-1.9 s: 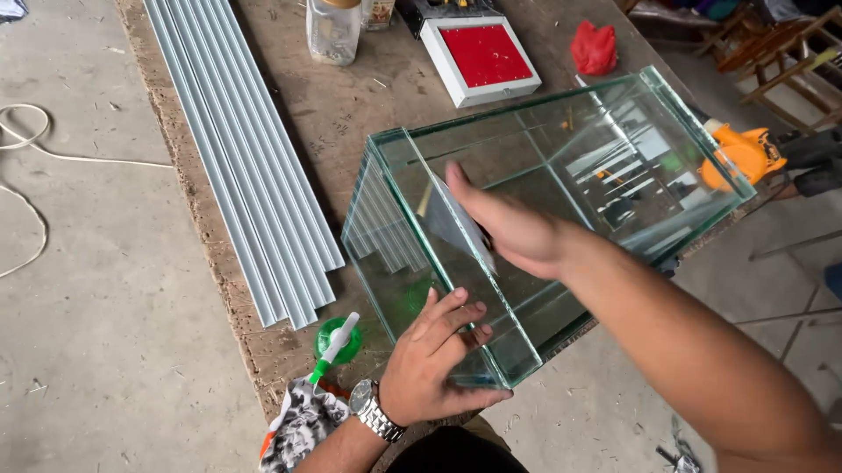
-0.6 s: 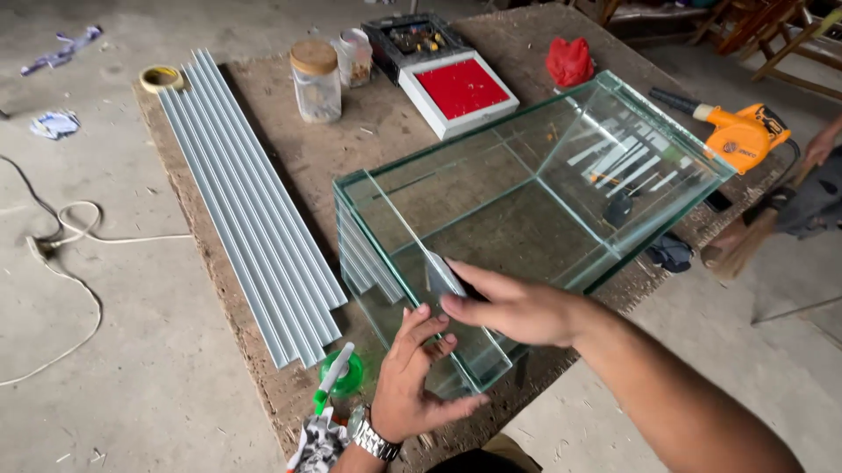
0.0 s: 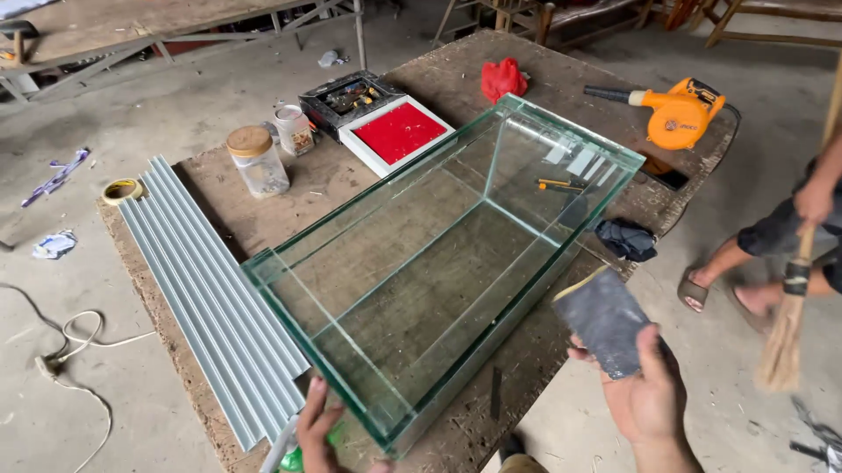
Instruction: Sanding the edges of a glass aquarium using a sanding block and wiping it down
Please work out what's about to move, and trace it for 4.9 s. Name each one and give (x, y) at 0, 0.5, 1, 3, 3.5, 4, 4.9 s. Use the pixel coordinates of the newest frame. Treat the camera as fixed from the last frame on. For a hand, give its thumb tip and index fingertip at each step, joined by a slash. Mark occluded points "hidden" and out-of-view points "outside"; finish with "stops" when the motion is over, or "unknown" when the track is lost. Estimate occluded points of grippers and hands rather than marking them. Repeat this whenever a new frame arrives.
glass aquarium: (441, 269) (420, 282) (438, 256) (426, 264) (422, 252) (459, 254) (436, 232)
gray and yellow sanding block: (603, 319) (710, 228) (623, 205) (557, 117) (563, 128) (591, 134) (530, 121)
left hand: (393, 460)/(343, 405) (312, 449)/(302, 418) (332, 436)/(321, 405) unknown
right hand: (649, 326)/(598, 304) (692, 253)/(675, 261) (610, 215)/(587, 219) (557, 146)/(557, 127) (565, 141)/(568, 147) (585, 164)/(590, 156) (523, 147)/(524, 148)

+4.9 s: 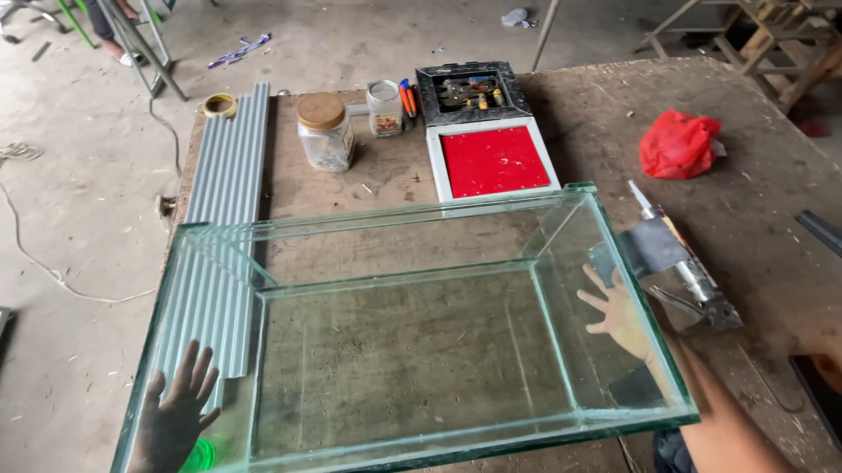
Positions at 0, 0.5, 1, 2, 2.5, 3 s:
gray and yellow sanding block: (641, 250) (711, 388) (692, 425) (686, 372) (637, 389) (616, 435)
right hand: (609, 277)/(610, 280) (713, 403)/(710, 418) (660, 455)/(715, 415) (637, 449)/(680, 387) outside/(606, 410) outside/(585, 441)

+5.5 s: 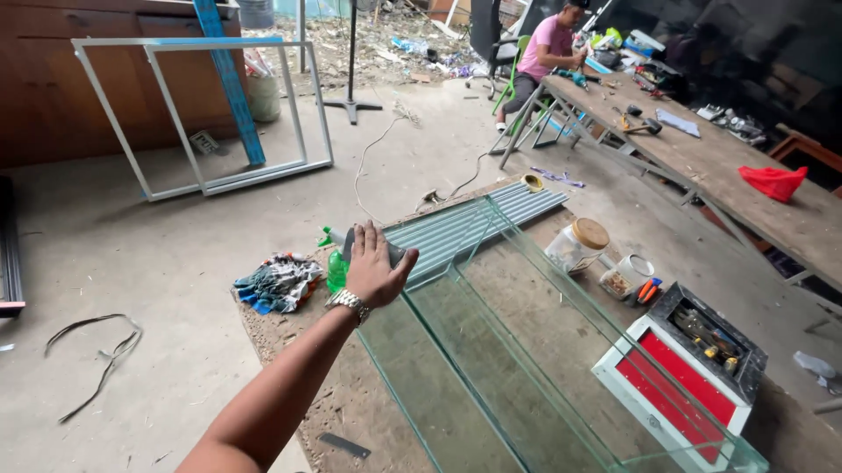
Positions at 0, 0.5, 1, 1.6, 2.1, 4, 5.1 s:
gray and yellow sanding block: (368, 246) hidden hidden hidden (405, 236) outside outside
left hand: (423, 247)/(381, 228) (398, 216)/(398, 219) (487, 222)/(472, 203) (496, 238)/(504, 223) (404, 265)/(422, 242) outside outside/(589, 388)

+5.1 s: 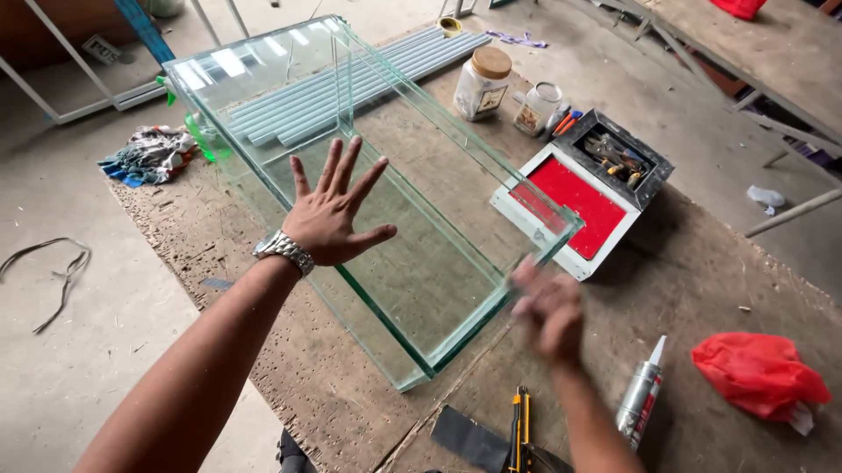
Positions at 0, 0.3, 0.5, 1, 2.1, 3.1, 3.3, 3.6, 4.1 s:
gray and yellow sanding block: (529, 279) (564, 241) (567, 235) (462, 350) (454, 357) (408, 390) (412, 372) (325, 276) (315, 277)
left hand: (400, 229)/(386, 159) (398, 226)/(381, 153) (388, 226)/(379, 157) (350, 221)/(354, 195) (226, 322)/(241, 299) (158, 151)/(166, 148) (162, 85)/(167, 78) (222, 115)/(251, 74) (214, 129)/(255, 87)
right hand: (517, 303)/(512, 276) (560, 261)/(558, 238) (563, 253)/(558, 256) (457, 386)/(452, 342) (408, 368)/(464, 331) (398, 403)/(427, 397) (406, 374)/(410, 365) (334, 289)/(342, 288) (306, 263)/(320, 230)

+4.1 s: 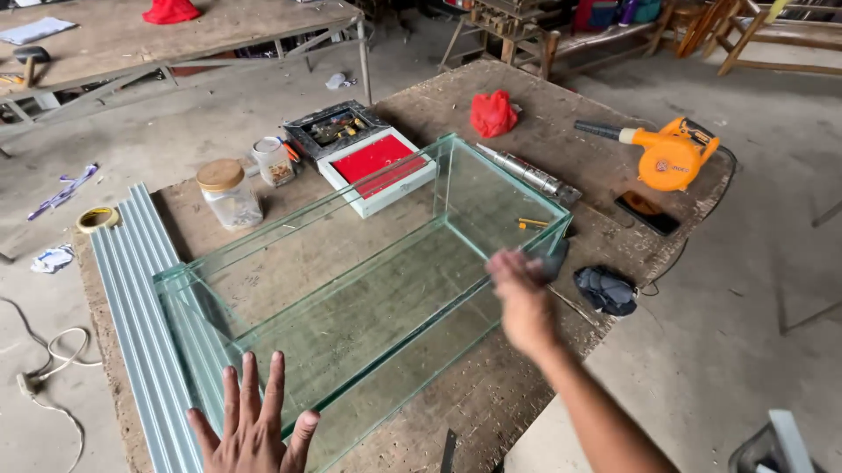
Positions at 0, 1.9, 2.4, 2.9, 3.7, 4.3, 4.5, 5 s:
gray and yellow sanding block: (524, 269) (556, 236) (562, 233) (629, 203) (597, 211) (501, 256) (557, 269) outside
right hand: (499, 290)/(480, 270) (554, 249)/(546, 246) (566, 244)/(558, 258) (629, 219)/(624, 204) (598, 228)/(596, 212) (524, 295)/(502, 270) (559, 276)/(571, 263) outside/(423, 457)

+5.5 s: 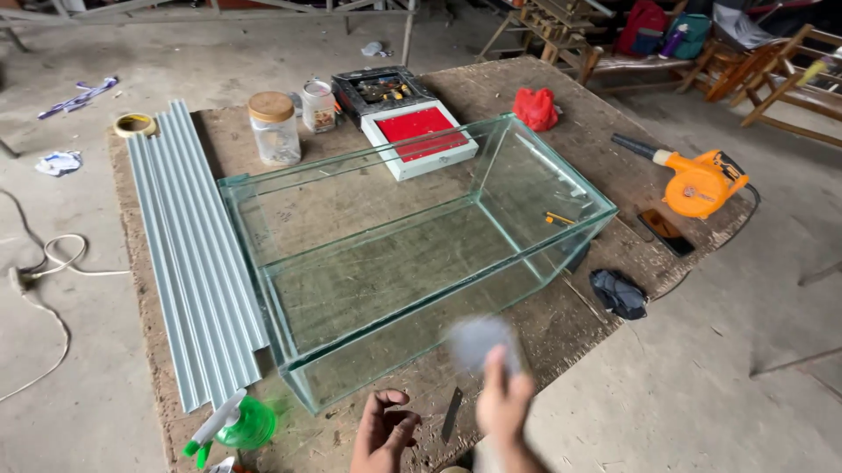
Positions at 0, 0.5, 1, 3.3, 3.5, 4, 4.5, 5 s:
gray and yellow sanding block: (483, 346) (531, 253) (512, 258) (608, 214) (628, 206) (574, 242) (577, 262) (543, 173)
left hand: (411, 418)/(403, 407) (326, 472)/(336, 468) unknown
right hand: (498, 352)/(495, 346) (511, 272)/(499, 249) (517, 279)/(498, 265) (585, 245)/(585, 211) (623, 217)/(617, 208) (579, 254)/(559, 259) (582, 261)/(566, 268) (548, 169)/(547, 183)

